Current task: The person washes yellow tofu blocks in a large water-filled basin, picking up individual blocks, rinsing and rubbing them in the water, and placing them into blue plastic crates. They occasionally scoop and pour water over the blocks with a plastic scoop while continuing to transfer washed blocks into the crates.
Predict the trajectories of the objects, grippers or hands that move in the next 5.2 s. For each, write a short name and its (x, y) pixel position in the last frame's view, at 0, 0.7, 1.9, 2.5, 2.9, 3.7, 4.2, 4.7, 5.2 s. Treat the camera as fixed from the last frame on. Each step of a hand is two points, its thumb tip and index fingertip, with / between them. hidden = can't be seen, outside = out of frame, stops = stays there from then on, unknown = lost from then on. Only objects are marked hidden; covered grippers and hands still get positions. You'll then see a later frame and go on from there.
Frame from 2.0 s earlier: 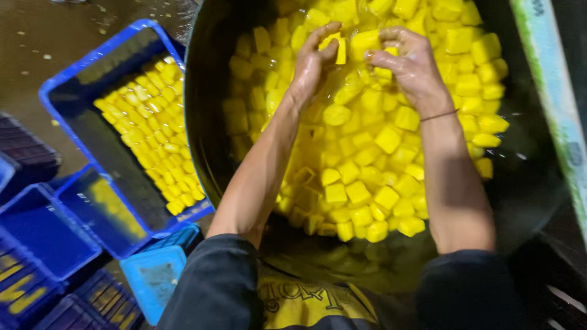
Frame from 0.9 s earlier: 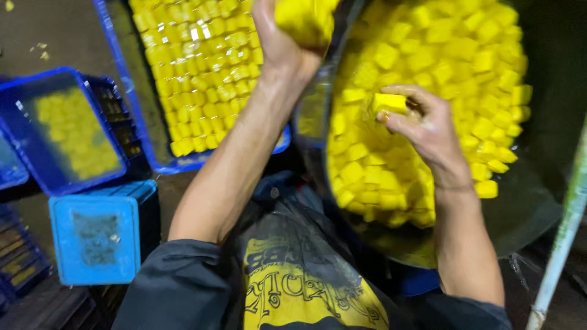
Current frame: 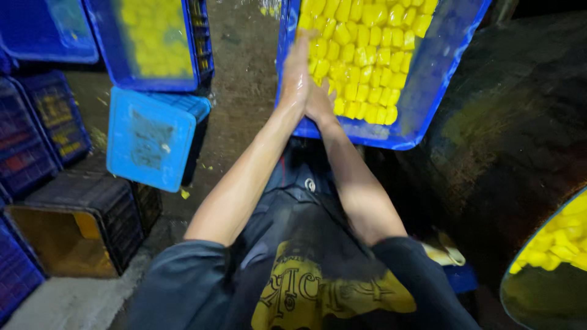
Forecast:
bunch of yellow tofu blocks: hidden hidden outside outside (514, 87) (356, 88) hidden hidden hidden
yellow tofu block: hidden hidden hidden hidden outside (378, 84) hidden hidden hidden
left hand: (303, 32)/(318, 28) (542, 168)/outside outside outside unknown
right hand: (286, 73)/(303, 51) (546, 214)/(555, 204) outside outside outside (360, 89)/(382, 75) (449, 182)/(469, 161) (462, 191)/(472, 177) outside

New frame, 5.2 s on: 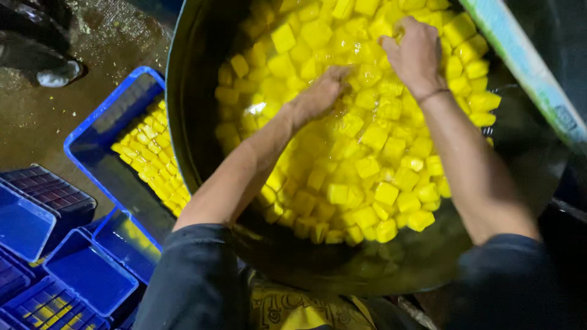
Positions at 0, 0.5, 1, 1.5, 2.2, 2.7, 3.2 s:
bunch of yellow tofu blocks: hidden (352, 61) (334, 55) (194, 107) (183, 204) hidden hidden
left hand: (341, 103)/(352, 92) (335, 58)/(347, 43) (309, 36)/(323, 22) (156, 108)/(171, 95) (148, 215)/(175, 189) (204, 189)/(207, 184) (331, 156)/(344, 147)
right hand: (378, 40)/(393, 32) (364, 67)/(368, 49) (349, 63)/(351, 50) (314, 149)/(308, 129) (161, 213)/(175, 190) (172, 216)/(173, 192) (369, 154)/(360, 146)

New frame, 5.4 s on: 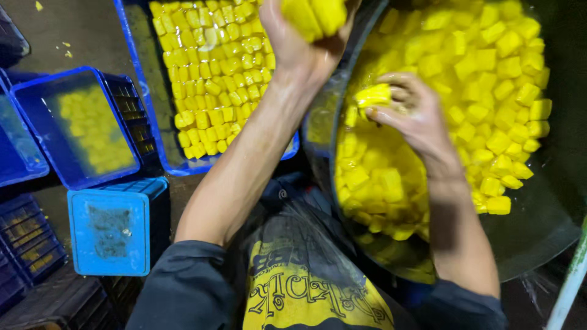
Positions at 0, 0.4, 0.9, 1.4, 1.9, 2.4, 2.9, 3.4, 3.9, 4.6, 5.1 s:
bunch of yellow tofu blocks: (314, 16) (268, 115) (235, 120) hidden hidden hidden hidden hidden hidden hidden hidden
bunch of yellow tofu blocks: hidden hidden hidden hidden hidden hidden (435, 76) (434, 40) (370, 52) (267, 71) (279, 97)
left hand: outside (261, 91)/(286, 80) (211, 85)/(230, 88) (297, 67)/(290, 49) (362, 129)/(362, 128) (388, 84)/(400, 72) (430, 55)/(437, 48) (429, 21)/(445, 16) unknown
right hand: (364, 112)/(373, 85) (247, 132)/(257, 79) (229, 108)/(253, 89) (308, 162)/(317, 142) (392, 158)/(390, 144) (438, 75)/(451, 57) (451, 86)/(455, 78) (444, 73)/(448, 57) (408, 96)/(407, 86) (352, 103)/(356, 88) (288, 148)/(306, 117)

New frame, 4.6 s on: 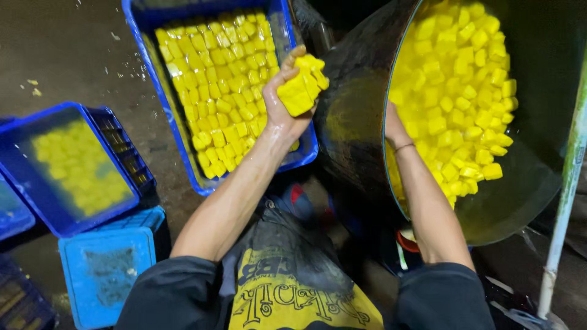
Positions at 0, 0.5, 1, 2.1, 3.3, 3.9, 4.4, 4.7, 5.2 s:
bunch of yellow tofu blocks: (302, 85) (308, 107) (245, 128) hidden hidden hidden hidden hidden hidden
yellow tofu block: hidden (344, 140) (238, 113) hidden hidden hidden hidden hidden hidden
bunch of yellow tofu blocks: hidden hidden hidden hidden (409, 73) (422, 66) (354, 37) (323, 110) (276, 115)
yellow tofu block: hidden hidden hidden hidden hidden hidden (424, 119) (327, 130) (278, 98)
left hand: (293, 71)/(302, 49) (300, 98)/(309, 74) (229, 114)/(234, 107) (397, 142)/(406, 138) (413, 67)/(419, 58) (416, 48)/(429, 41) (342, 12)/outside (321, 94)/(326, 71) (272, 114)/(272, 110)
right hand: (364, 103)/(364, 90) (340, 149)/(353, 120) (226, 116)/(224, 111) (423, 161)/(420, 145) (436, 90)/(436, 81) (438, 94)/(440, 83) (426, 128)/(420, 104) (325, 145)/(339, 112) (265, 97)/(266, 97)

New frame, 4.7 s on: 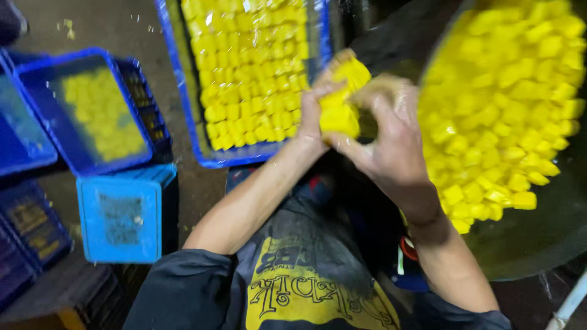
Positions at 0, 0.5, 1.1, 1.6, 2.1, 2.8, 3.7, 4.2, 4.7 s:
bunch of yellow tofu blocks: (342, 96) (295, 93) hidden hidden hidden hidden hidden hidden hidden
yellow tofu block: (339, 121) (298, 75) hidden hidden hidden hidden hidden hidden hidden
bunch of yellow tofu blocks: hidden hidden hidden hidden hidden (464, 77) (384, 83) (323, 87) (241, 82)
left hand: (342, 78)/(354, 51) (291, 92)/(294, 87) (278, 116)/(268, 89) (411, 140)/(408, 140) (435, 109)/(443, 101) (476, 62)/(481, 56) unknown
right hand: (334, 138)/(356, 102) (283, 72)/(286, 71) (288, 111)/(293, 89) (426, 172)/(431, 156) (489, 89)/(500, 91) (495, 98)/(500, 82) (458, 134)/(464, 116) (312, 121)/(336, 73) (205, 65)/(225, 50)

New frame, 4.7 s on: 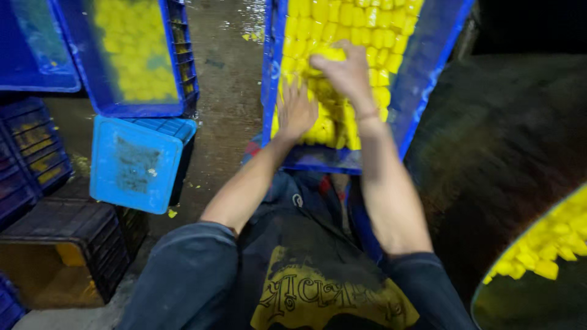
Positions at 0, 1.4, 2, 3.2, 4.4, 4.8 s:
bunch of yellow tofu blocks: hidden hidden (528, 135) outside (356, 96) hidden
yellow tofu block: hidden (510, 196) (567, 160) hidden hidden hidden
left hand: (318, 100)/(306, 78) (453, 180)/(462, 176) (538, 139)/(538, 130) outside (357, 79)/(358, 63) (534, 123)/(559, 100)
right hand: (306, 59)/(326, 44) (507, 198)/(509, 188) (561, 170)/(571, 156) (521, 154)/(543, 132) (348, 81)/(369, 66) (535, 239)/(562, 232)

